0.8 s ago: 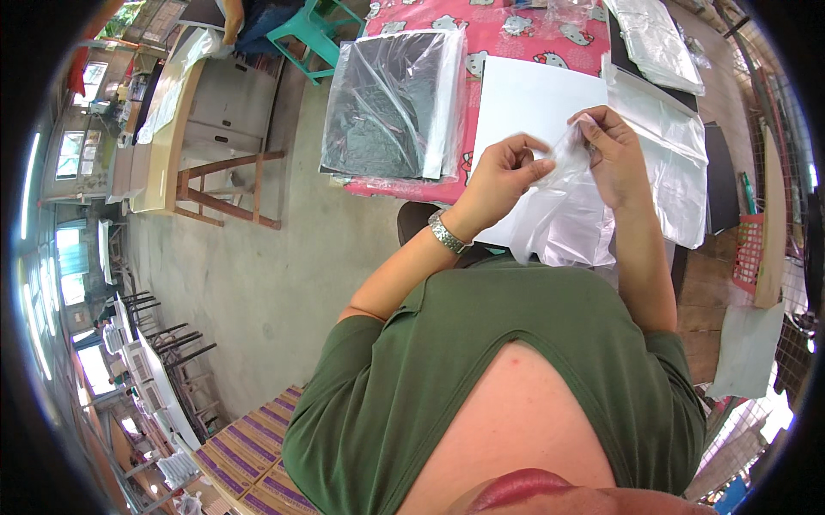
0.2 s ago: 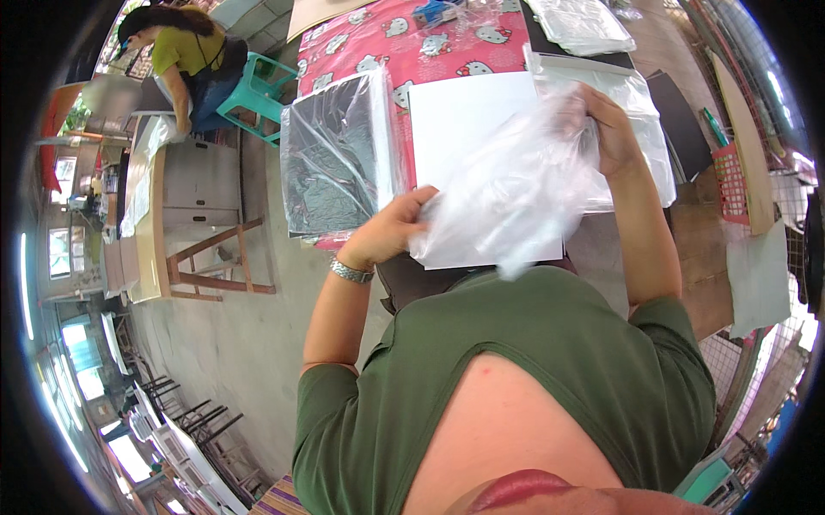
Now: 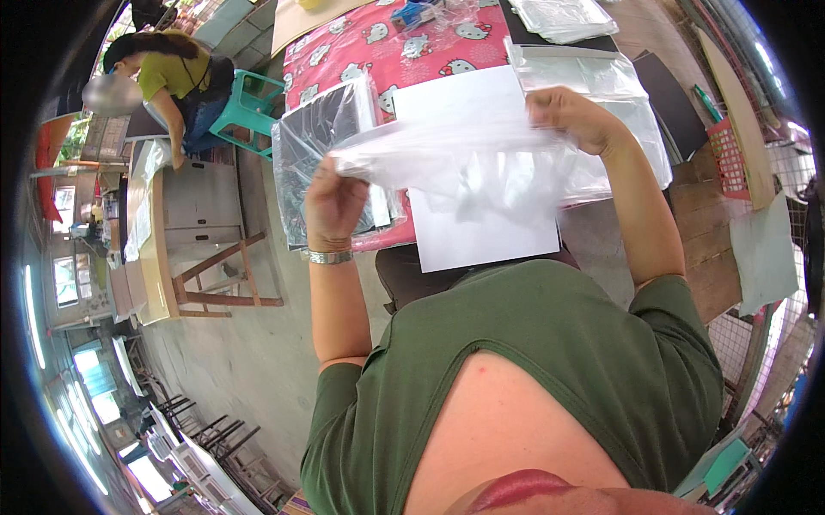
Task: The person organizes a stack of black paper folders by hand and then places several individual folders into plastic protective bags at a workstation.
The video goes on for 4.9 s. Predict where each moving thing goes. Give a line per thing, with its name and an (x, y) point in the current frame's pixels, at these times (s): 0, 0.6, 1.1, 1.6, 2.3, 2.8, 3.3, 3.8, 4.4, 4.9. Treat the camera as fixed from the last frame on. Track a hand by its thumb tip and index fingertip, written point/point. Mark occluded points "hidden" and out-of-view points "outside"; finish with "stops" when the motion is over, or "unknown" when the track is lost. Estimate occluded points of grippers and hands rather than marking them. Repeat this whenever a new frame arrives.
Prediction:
clear plastic bag: (462, 165) (466, 135) (441, 88) (444, 89) (414, 135) (466, 185) (460, 200) (317, 175) stops
white paper folder: (477, 180) (477, 180) (470, 177) (470, 176) (438, 176) (472, 190) (463, 200) (317, 174) stops
clear plastic bag: hidden hidden hidden hidden hidden (594, 133) (594, 133) (594, 133) (593, 127) (587, 215)
left hand: (364, 168)/(371, 147) (384, 154)/(399, 150) (380, 97)/(380, 99) (387, 101)/(390, 101) (332, 165)/(348, 160) (411, 260)/(416, 261) (421, 277)/(431, 274) (289, 258)/(283, 255) (349, 181)/(337, 174) (542, 159)/(546, 153)
right hand: (523, 110)/(525, 121) (541, 90)/(524, 77) (500, 73)/(500, 68) (500, 71)/(507, 72) (554, 112)/(528, 99) (564, 235)/(558, 229) (554, 269)/(549, 262) (553, 156)/(552, 149) (583, 139)/(584, 137) (578, 156)/(585, 152)

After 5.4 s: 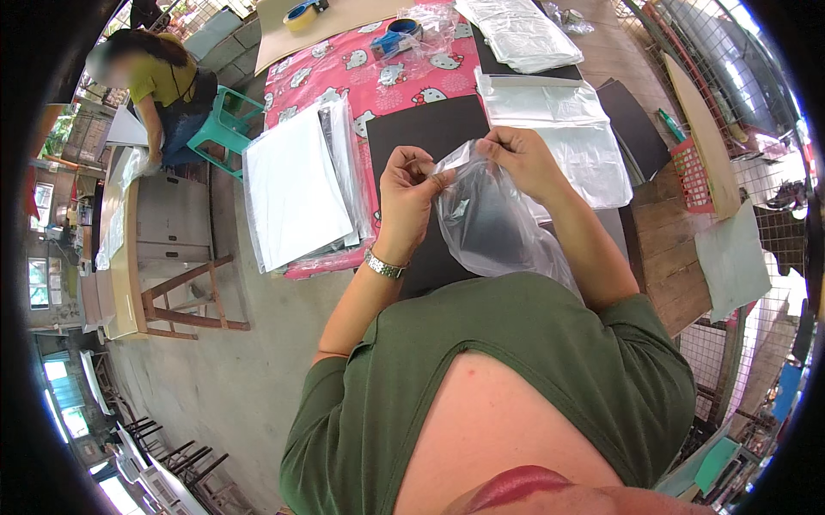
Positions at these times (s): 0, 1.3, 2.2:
clear plastic bag: (496, 219) (420, 161) (419, 142)
left hand: (448, 172)/(430, 161) (339, 147)/(367, 147) (328, 152)/(345, 142)
right hand: (478, 151)/(480, 156) (479, 120)/(469, 121) (484, 111)/(468, 107)

